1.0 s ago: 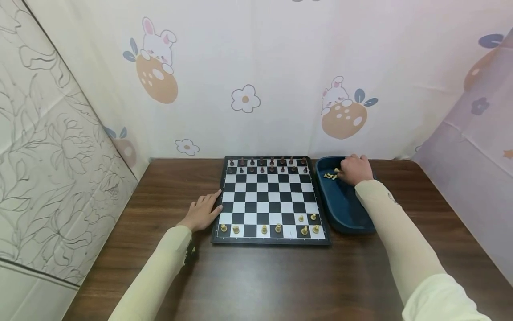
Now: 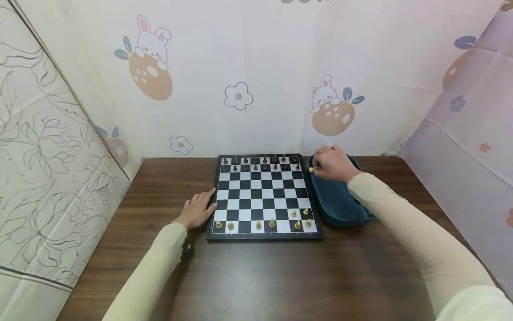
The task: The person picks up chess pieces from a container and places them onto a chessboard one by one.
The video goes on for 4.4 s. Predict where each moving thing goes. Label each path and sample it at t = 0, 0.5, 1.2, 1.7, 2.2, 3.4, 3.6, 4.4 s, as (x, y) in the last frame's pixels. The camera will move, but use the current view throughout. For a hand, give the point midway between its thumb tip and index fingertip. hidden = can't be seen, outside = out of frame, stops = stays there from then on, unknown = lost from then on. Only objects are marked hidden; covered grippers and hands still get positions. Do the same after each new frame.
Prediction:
gold chess bishop: (313, 169) (298, 183) (285, 211) (284, 221) stops
right hand: (325, 170) (309, 185) (293, 213) (292, 224) (289, 225) (314, 194) (323, 187) (349, 173)

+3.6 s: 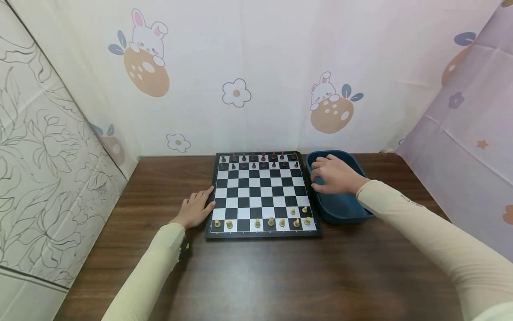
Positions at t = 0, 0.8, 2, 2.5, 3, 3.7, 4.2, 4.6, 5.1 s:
gold chess pawn: hidden hidden hidden hidden (309, 180) (282, 208) (281, 211) stops
right hand: (321, 186) (347, 170) (345, 169) (335, 172) (319, 181) (290, 207) (288, 211) (300, 197) (332, 167)

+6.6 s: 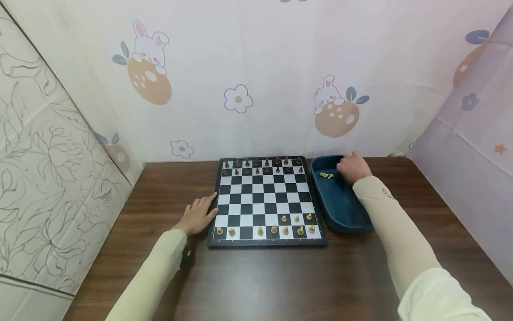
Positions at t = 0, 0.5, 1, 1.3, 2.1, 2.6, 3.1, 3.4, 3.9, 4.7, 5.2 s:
gold chess bishop: hidden hidden (345, 172) (328, 178) (280, 195) (253, 213) (246, 228) stops
right hand: (353, 172) (360, 170) (357, 170) (343, 173) (291, 195) (260, 212) (251, 227) (251, 228) (264, 218) (312, 184) (340, 173)

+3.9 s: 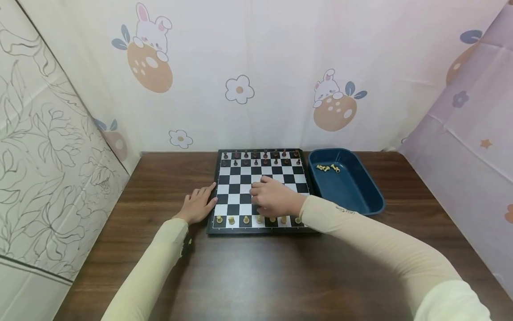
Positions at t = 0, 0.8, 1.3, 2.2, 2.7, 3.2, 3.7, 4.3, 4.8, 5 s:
gold chess pawn: hidden hidden hidden hidden hidden hidden (330, 169) (311, 171) (284, 190) (274, 198)
right hand: (264, 208) (311, 176) (337, 166) (336, 171) (336, 169) (335, 168) (339, 168) (321, 168) (292, 188) (283, 195)

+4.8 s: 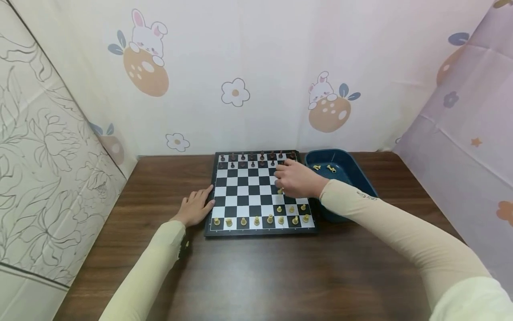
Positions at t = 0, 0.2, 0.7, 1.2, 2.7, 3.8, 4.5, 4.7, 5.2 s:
gold chess pawn: (281, 191) (272, 200) (268, 209) stops
gold chess pawn: hidden hidden hidden hidden hidden (321, 169) (319, 165) (309, 167) (282, 176)
right hand: (289, 189) (280, 196) (273, 206) (282, 196) (332, 165) (333, 169) (327, 167) (321, 166) (289, 183)

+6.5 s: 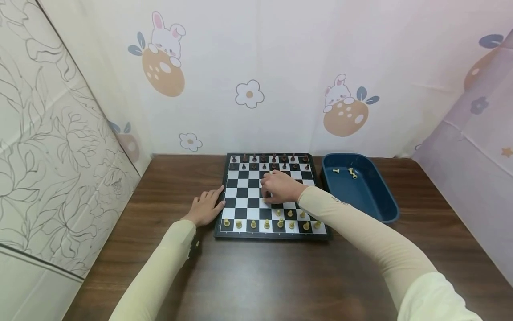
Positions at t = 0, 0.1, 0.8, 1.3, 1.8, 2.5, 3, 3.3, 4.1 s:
gold chess pawn: (267, 195) (267, 196) (265, 211) stops
gold chess pawn: (336, 170) (336, 170) (336, 170) (336, 170) (336, 170) (336, 170) (337, 172) (337, 171) (312, 174)
right hand: (272, 201) (272, 202) (273, 212) (310, 186) (346, 170) (348, 172) (349, 172) (346, 174) (317, 179)

